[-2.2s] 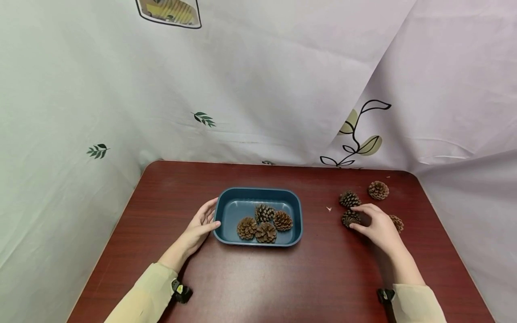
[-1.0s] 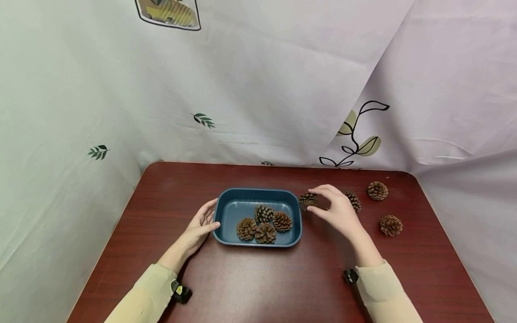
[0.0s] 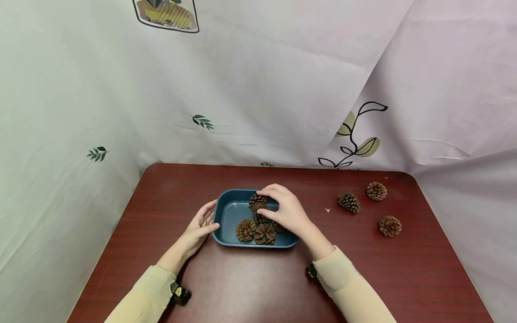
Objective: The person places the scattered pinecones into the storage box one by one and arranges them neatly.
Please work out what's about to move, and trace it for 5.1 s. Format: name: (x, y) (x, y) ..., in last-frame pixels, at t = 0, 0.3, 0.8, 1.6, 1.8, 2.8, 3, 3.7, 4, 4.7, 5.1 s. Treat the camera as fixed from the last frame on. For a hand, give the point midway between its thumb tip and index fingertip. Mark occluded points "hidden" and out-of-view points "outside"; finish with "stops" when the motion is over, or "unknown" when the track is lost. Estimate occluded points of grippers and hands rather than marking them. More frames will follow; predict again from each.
dark brown pinecone: (258, 203) (251, 206) (248, 209) (246, 212) stops
right hand: (253, 204) (245, 207) (241, 209) (241, 212) (241, 211) (262, 192) (273, 187) (315, 184) (330, 187) (352, 200) (350, 200)

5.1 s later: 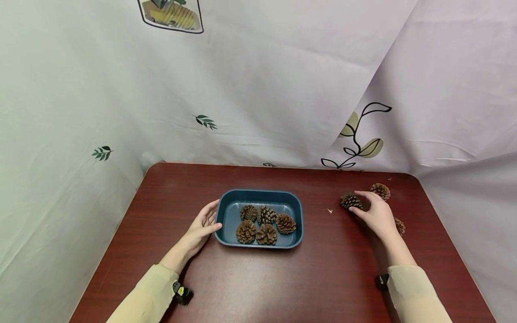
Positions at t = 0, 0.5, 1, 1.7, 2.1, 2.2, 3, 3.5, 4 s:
dark pale-tipped pinecone: (351, 203) (350, 201) (348, 201) (317, 192) (290, 192) (283, 193) (248, 209) (236, 216) (236, 222)
right hand: (353, 201) (351, 201) (348, 200) (315, 192) (287, 192) (280, 192) (238, 210) (225, 217) (223, 224)

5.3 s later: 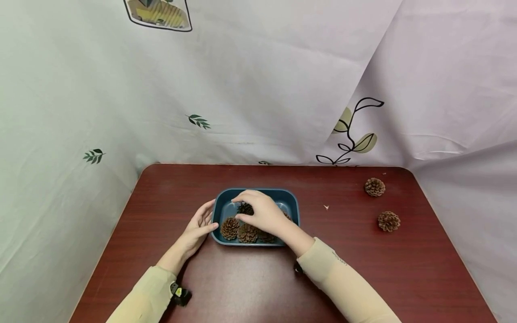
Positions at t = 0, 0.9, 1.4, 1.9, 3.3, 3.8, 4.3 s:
right hand: (229, 211) (271, 189) (297, 191) (317, 200) (377, 213) (394, 216) (393, 223)

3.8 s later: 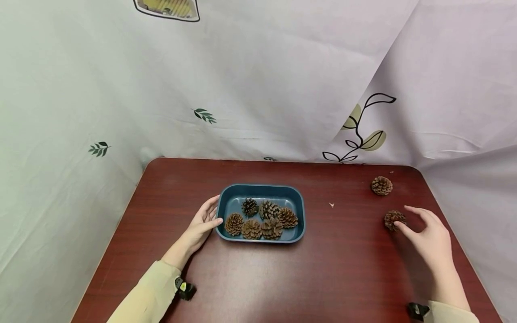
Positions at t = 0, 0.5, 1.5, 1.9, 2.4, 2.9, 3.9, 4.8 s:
round brown pinecone: (394, 220) (394, 220) (394, 221) (394, 221) (384, 218) (369, 214) (336, 211) (304, 209)
right hand: (402, 215) (401, 222) (396, 221) (395, 222) (385, 220) (369, 215) (336, 212) (304, 212)

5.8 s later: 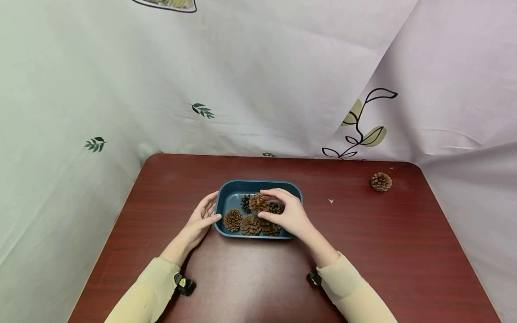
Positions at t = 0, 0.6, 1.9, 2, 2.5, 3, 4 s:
round brown pinecone: (259, 203) (242, 201) (236, 195) stops
right hand: (256, 204) (235, 201) (228, 195) (229, 195) (229, 198) (241, 192) (293, 176)

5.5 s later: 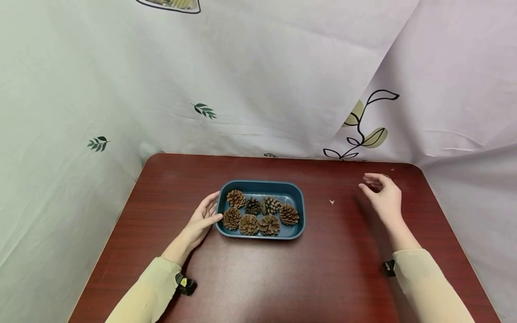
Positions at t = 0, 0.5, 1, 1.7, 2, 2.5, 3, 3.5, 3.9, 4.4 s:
round brown pinecone: (377, 184) (377, 184) (377, 184) (382, 183) (382, 183) (369, 178) (347, 174) (325, 180) (305, 196) (292, 216)
right hand: (362, 180) (381, 175) (387, 178) (386, 184) (385, 184) (370, 179) (349, 174) (324, 180) (304, 198) (290, 218)

